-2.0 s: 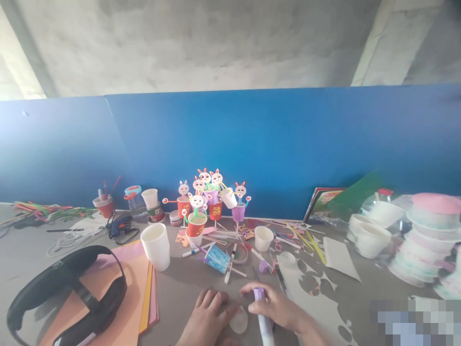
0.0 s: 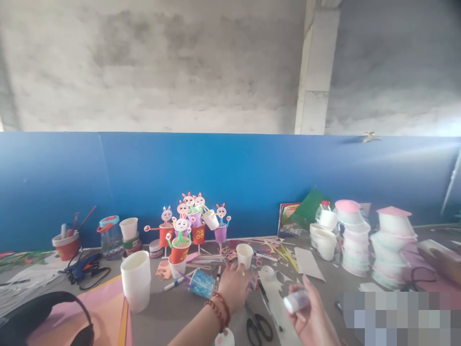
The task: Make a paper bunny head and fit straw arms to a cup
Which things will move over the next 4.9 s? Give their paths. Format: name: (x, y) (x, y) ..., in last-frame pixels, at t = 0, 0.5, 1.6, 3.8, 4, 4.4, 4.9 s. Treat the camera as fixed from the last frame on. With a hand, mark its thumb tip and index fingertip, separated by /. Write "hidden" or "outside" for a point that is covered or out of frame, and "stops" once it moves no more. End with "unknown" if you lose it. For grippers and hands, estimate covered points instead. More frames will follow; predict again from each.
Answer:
purple and white glue stick: (297, 301) (263, 292) (266, 272) (237, 264) stops
purple glue stick cap: (241, 286) (234, 290) (250, 276) (238, 258) stops
thin pen with black grip: (269, 304) (269, 304) (269, 304) (269, 304) (269, 304) (269, 304) (245, 299)
left hand: (252, 287)/(252, 278) (235, 284)/(236, 288) outside/(222, 345) unknown
right hand: (299, 277)/(299, 287) (264, 276)/(261, 284) (255, 268)/(259, 273) (243, 272)/(242, 262) (260, 274)/(263, 277) (267, 295)/(261, 289) (237, 294)/(237, 306)

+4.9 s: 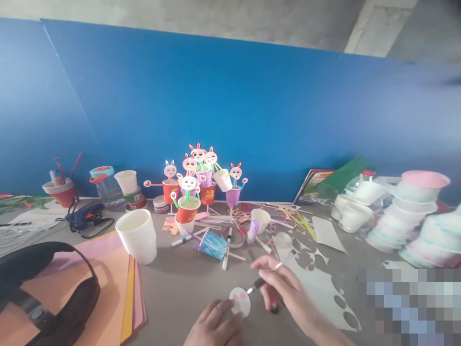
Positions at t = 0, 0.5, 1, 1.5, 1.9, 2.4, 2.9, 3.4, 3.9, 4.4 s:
thin pen with black grip: (269, 273) (261, 278) (258, 281) (257, 281) (258, 280) (258, 280) (259, 280) (267, 276) stops
left hand: (237, 331)/(241, 334) (239, 329)/(241, 337) (241, 331)/(244, 333) (242, 328)/(243, 335) (241, 329)/(244, 325) (242, 328)/(244, 333) (242, 330)/(244, 334) stops
right hand: (260, 267)/(257, 276) (245, 284)/(249, 290) (242, 286)/(247, 293) (242, 285)/(247, 292) (243, 284)/(247, 290) (243, 283)/(247, 290) (245, 284)/(250, 290) (248, 278)/(254, 287) (252, 282)/(256, 289) (250, 286)/(255, 291)

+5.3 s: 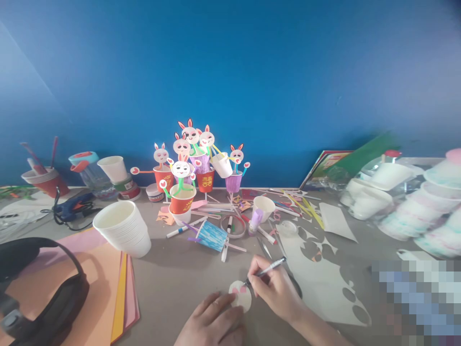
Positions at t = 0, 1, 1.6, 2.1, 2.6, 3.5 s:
thin pen with black grip: (267, 270) (271, 268) (267, 272) (268, 271) (259, 277) (261, 274)
right hand: (251, 278)/(256, 283) (255, 274)/(260, 281) (251, 279)/(255, 284) (250, 277)/(256, 284) (242, 282)/(247, 288) (246, 276)/(250, 284)

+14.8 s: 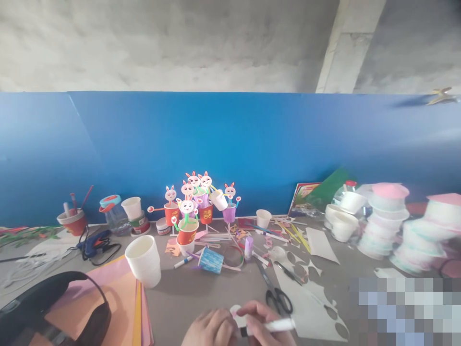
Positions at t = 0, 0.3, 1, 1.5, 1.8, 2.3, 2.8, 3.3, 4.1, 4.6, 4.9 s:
white marker with black band: (233, 287) (242, 292) (268, 306) (262, 303) (265, 309) (269, 322) stops
white marker cap: hidden hidden (212, 298) (213, 284) stops

